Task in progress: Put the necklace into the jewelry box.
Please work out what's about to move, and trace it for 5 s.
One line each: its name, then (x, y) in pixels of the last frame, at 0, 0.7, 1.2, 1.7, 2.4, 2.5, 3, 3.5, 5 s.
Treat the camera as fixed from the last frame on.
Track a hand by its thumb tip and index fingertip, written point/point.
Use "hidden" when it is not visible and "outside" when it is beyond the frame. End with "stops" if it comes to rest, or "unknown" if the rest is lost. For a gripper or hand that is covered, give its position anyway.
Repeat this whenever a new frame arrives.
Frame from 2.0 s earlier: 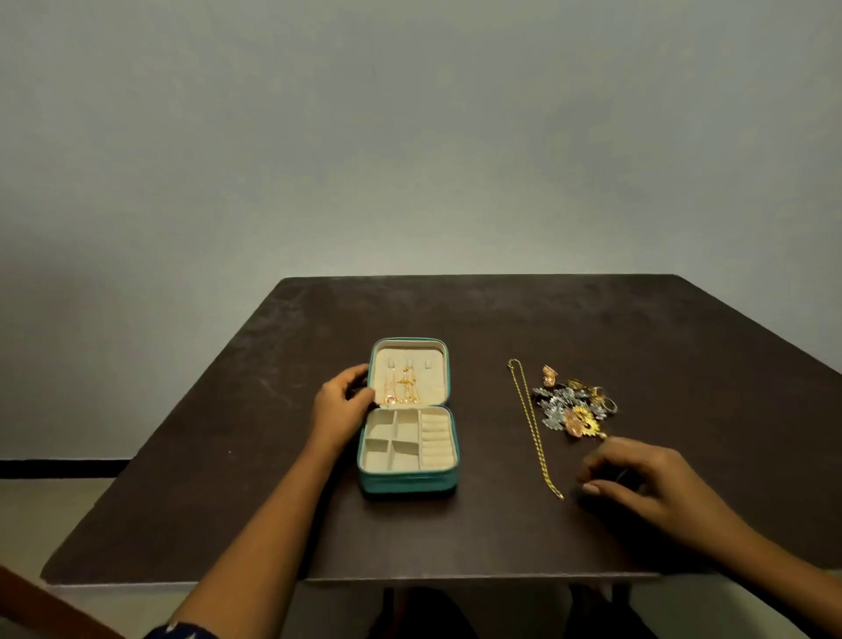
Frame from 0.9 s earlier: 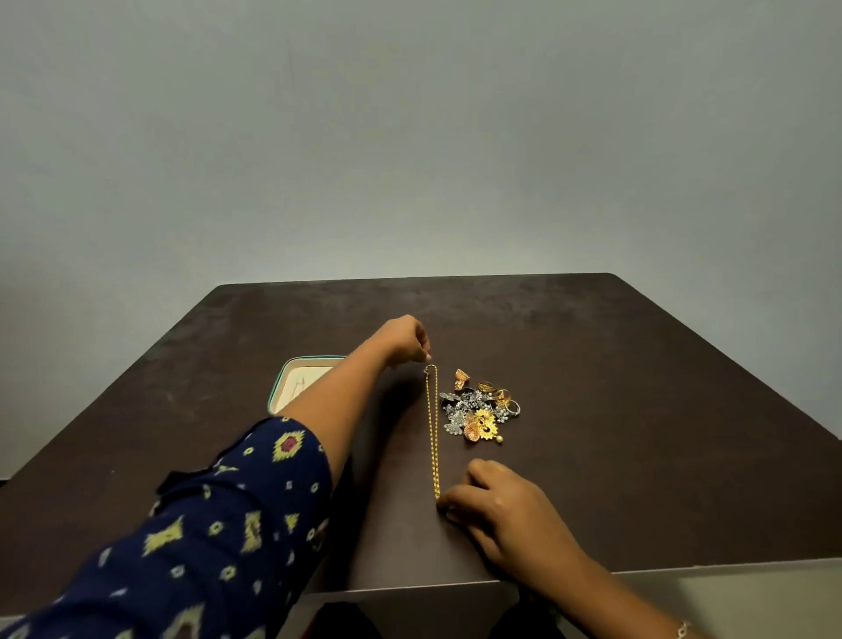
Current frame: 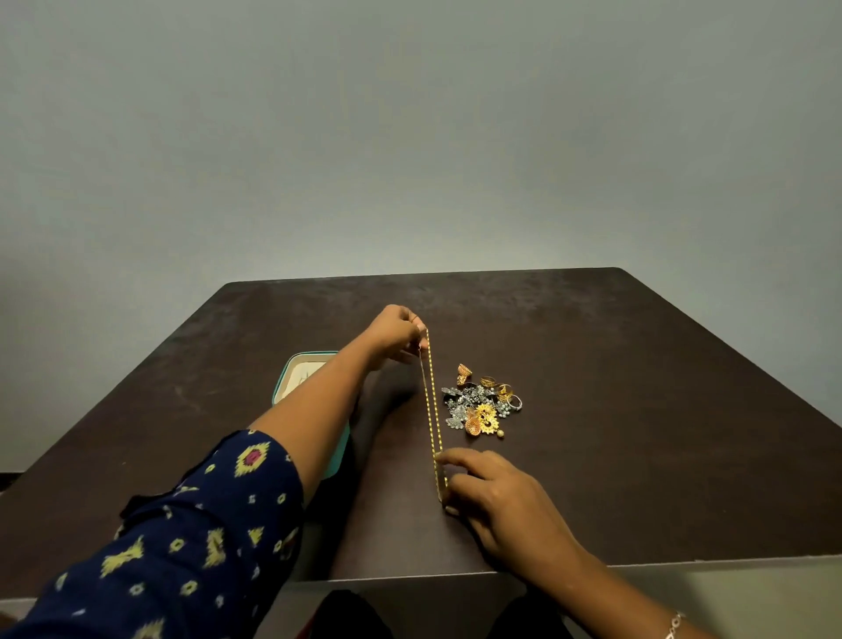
gold chain necklace: (433, 414) (392, 429) (398, 489) (412, 492) (407, 512) (399, 493) (392, 452) (424, 467) (373, 400)
teal jewelry box: (309, 402) (309, 402) (309, 402) (309, 402) (309, 402) (309, 402) (309, 402) (309, 402) (324, 421)
left hand: (411, 333)/(423, 335) (347, 327)/(363, 321) (380, 391)/(392, 390) (416, 424)/(426, 430) (428, 423)/(449, 419) (410, 405)/(433, 403) (366, 389)/(370, 391) (391, 444)/(402, 439) (293, 423)/(277, 376)
right hand: (450, 505)/(451, 503) (447, 521)/(432, 517) (454, 465)/(424, 439) (434, 488)/(401, 428) (415, 517)/(413, 497) (432, 507)/(425, 502) (469, 500)/(443, 476) (470, 438)/(469, 436) (364, 356)/(355, 366)

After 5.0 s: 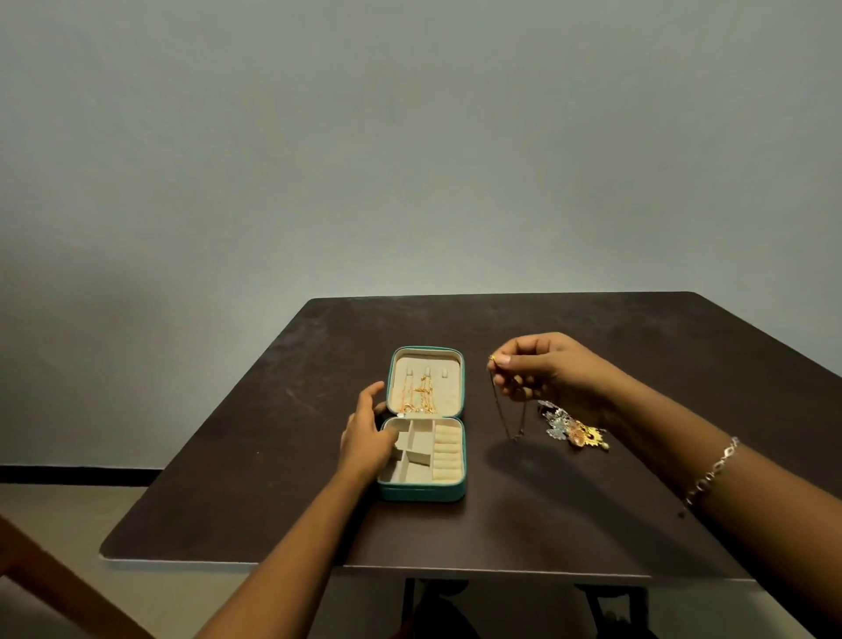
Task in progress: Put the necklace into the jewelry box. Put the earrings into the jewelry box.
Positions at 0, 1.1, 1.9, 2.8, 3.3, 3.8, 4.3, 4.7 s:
gold chain necklace: (508, 402) (431, 384) (435, 388) (506, 398) stops
teal jewelry box: (425, 427) (424, 427) (425, 424) (423, 423) (437, 422) (489, 427) (498, 424) (498, 424)
left hand: (403, 426)/(386, 383) (404, 430)/(392, 385) (407, 428)/(396, 381) (406, 426)/(393, 384) (399, 397)/(402, 386) (444, 400)/(448, 387) (453, 394)/(459, 396) (460, 392)/(460, 398)
right hand: (493, 363)/(488, 371) (436, 350)/(434, 359) (452, 380)/(449, 359) (455, 397)/(451, 368) (455, 403)/(465, 373) (499, 403)/(509, 379) (619, 435)/(605, 415) (586, 466)/(570, 428)

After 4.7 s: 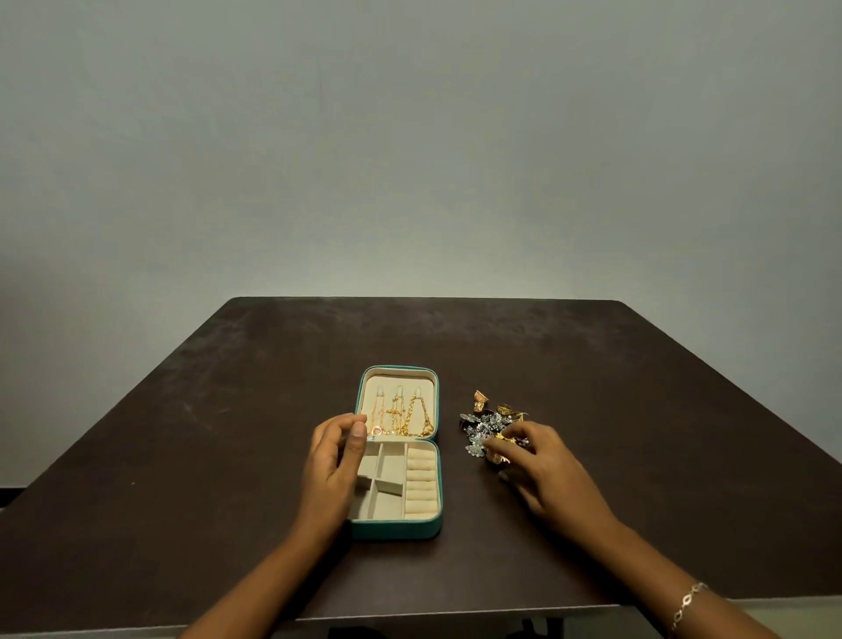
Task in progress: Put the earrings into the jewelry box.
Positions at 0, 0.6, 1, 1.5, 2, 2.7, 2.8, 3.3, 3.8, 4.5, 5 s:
rose-gold bell earring: (496, 453) (506, 450) (511, 426) (475, 433) (454, 449) (403, 427) (400, 424) (392, 411) (410, 408) (416, 429) (449, 454)
rose-gold bell earring: (479, 401) (479, 401) (479, 401) (479, 401) (479, 401) (479, 401) (473, 400) (477, 376) (489, 409) (490, 407) (467, 444)
left hand: (365, 412)/(371, 415) (365, 425)/(369, 414) (394, 410)/(393, 389) (458, 437)/(460, 426) (445, 426)/(453, 418) (412, 402)/(418, 390) (411, 403)/(414, 389) (403, 397)/(408, 382) (419, 403)/(425, 390) (428, 422)/(430, 410) (463, 457)/(460, 441)
right hand: (501, 483)/(487, 444) (510, 455)/(500, 446) (513, 423)/(502, 417) (486, 432)/(469, 420) (459, 454)/(452, 440) (475, 386)/(475, 385) (465, 395)/(478, 389) (479, 377)/(476, 366) (504, 400)/(478, 391) (498, 395)/(486, 382) (459, 445)/(449, 422)

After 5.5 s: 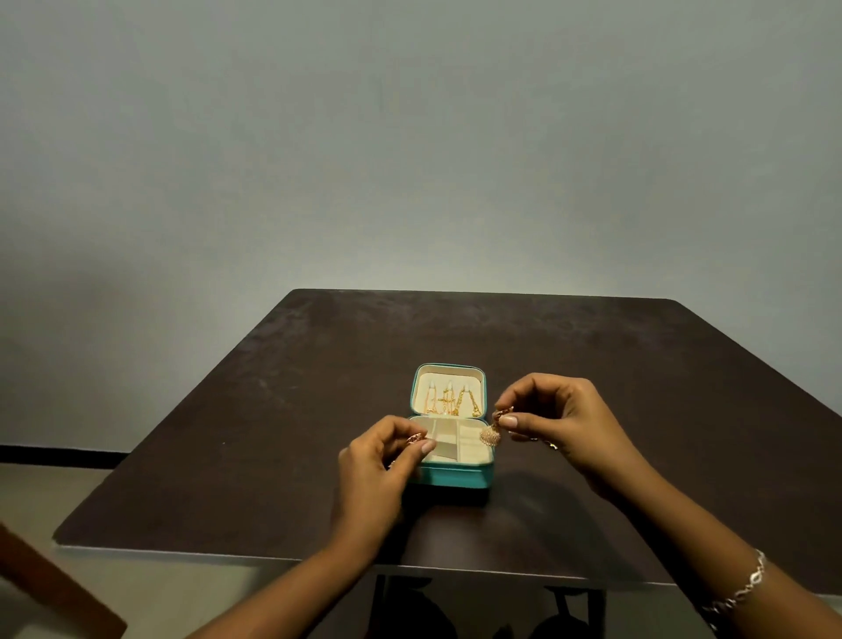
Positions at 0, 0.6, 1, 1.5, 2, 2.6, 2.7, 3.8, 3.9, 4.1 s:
rose-gold bell earring: (413, 441) (398, 470) (396, 468) (393, 463) (402, 473) (466, 414) (459, 418) (444, 440) stops
rose-gold bell earring: (492, 431) (438, 434) (439, 445) stops
left hand: (433, 441)/(432, 437) (418, 457)/(424, 457) (419, 457)/(423, 455) (422, 448)/(411, 419) (433, 463)/(420, 413) (444, 467)/(440, 447) stops
right hand: (499, 419)/(495, 410) (439, 421)/(435, 414) (432, 429)/(435, 424) (444, 408)/(435, 408) (414, 456)/(412, 457) (479, 400)/(465, 405) (471, 409)/(462, 409) (449, 431)/(451, 430) (451, 434)/(453, 432) (447, 420)/(456, 414)

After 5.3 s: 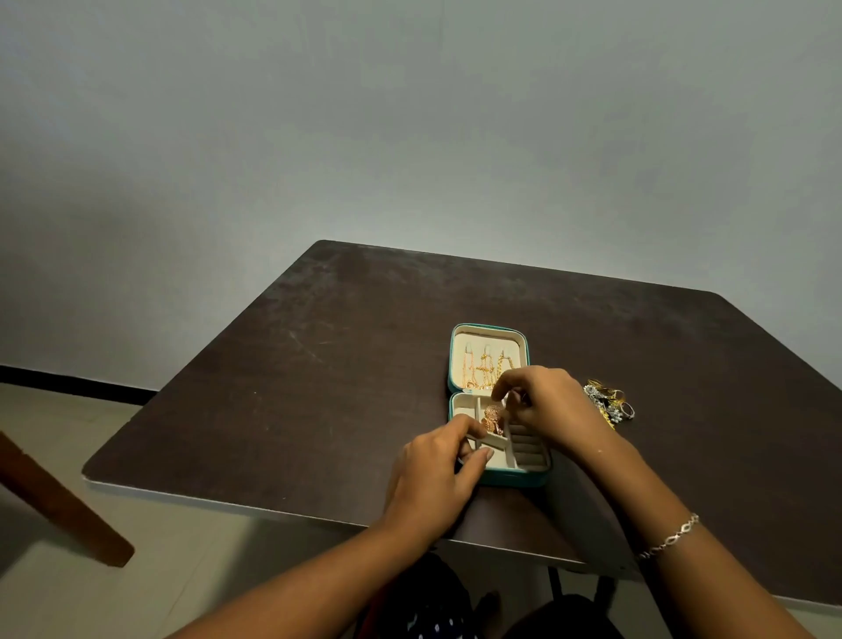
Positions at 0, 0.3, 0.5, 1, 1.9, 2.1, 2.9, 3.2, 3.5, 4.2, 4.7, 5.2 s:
silver ornate earring: hidden hidden hidden hidden (596, 395) (596, 395) (562, 382) (581, 347) (526, 361) (484, 375) (505, 389) (507, 402)
silver ornate earring: hidden hidden hidden hidden (557, 412) (557, 412) (557, 412) (557, 412) (557, 412) (557, 412) (571, 410) (591, 419)
left hand: (492, 441)/(492, 429) (493, 444)/(489, 430) (491, 442)/(478, 411) (490, 444)/(478, 410) (634, 416)/(638, 393) (577, 371)/(598, 365) (563, 373)/(539, 364) (572, 343)/(559, 348) (519, 351)/(509, 358) (493, 372)/(499, 367) (526, 407)/(519, 373) (523, 413)/(522, 386)
right hand: (507, 399)/(487, 393) (492, 416)/(484, 393) (489, 417)/(486, 385) (542, 416)/(538, 406) (620, 448)/(604, 417) (621, 445)/(600, 418) (612, 447)/(601, 427) (606, 457)/(607, 435) (605, 460)/(602, 441) (566, 446)/(567, 426) (595, 436)/(586, 417) (598, 418)/(589, 412)

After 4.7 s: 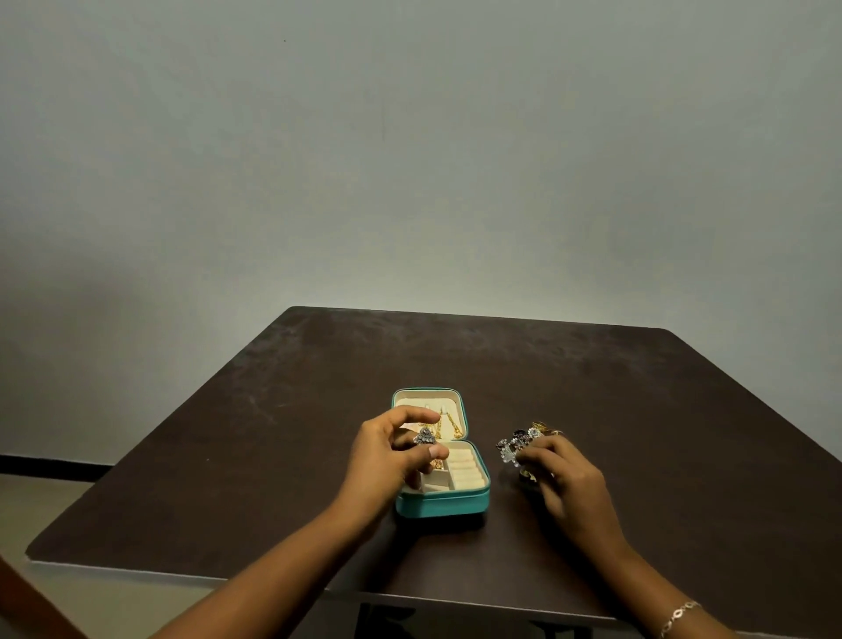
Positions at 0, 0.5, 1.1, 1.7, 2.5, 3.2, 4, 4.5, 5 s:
silver ornate earring: (424, 437) (429, 450) (390, 457) (376, 459) (379, 458) (404, 463) (404, 463) (404, 463) hidden
silver ornate earring: (509, 453) (520, 460) (509, 450) (412, 452) (403, 468) (403, 468) (403, 468) (403, 468) hidden
left hand: (446, 453)/(441, 422) (446, 459)/(446, 433) (391, 461)/(407, 432) (376, 463)/(386, 448) (378, 462)/(383, 440) (378, 455)/(377, 436) (372, 454)/(379, 436) (392, 463)/(400, 444) (432, 490)/(429, 456)
right hand: (532, 478)/(519, 459) (529, 459)/(516, 454) (518, 450)/(511, 442) (409, 443)/(403, 434) (414, 432)/(409, 429) (424, 427)/(408, 433) (426, 450)/(387, 436) (554, 486)/(535, 472) (573, 485)/(567, 475)

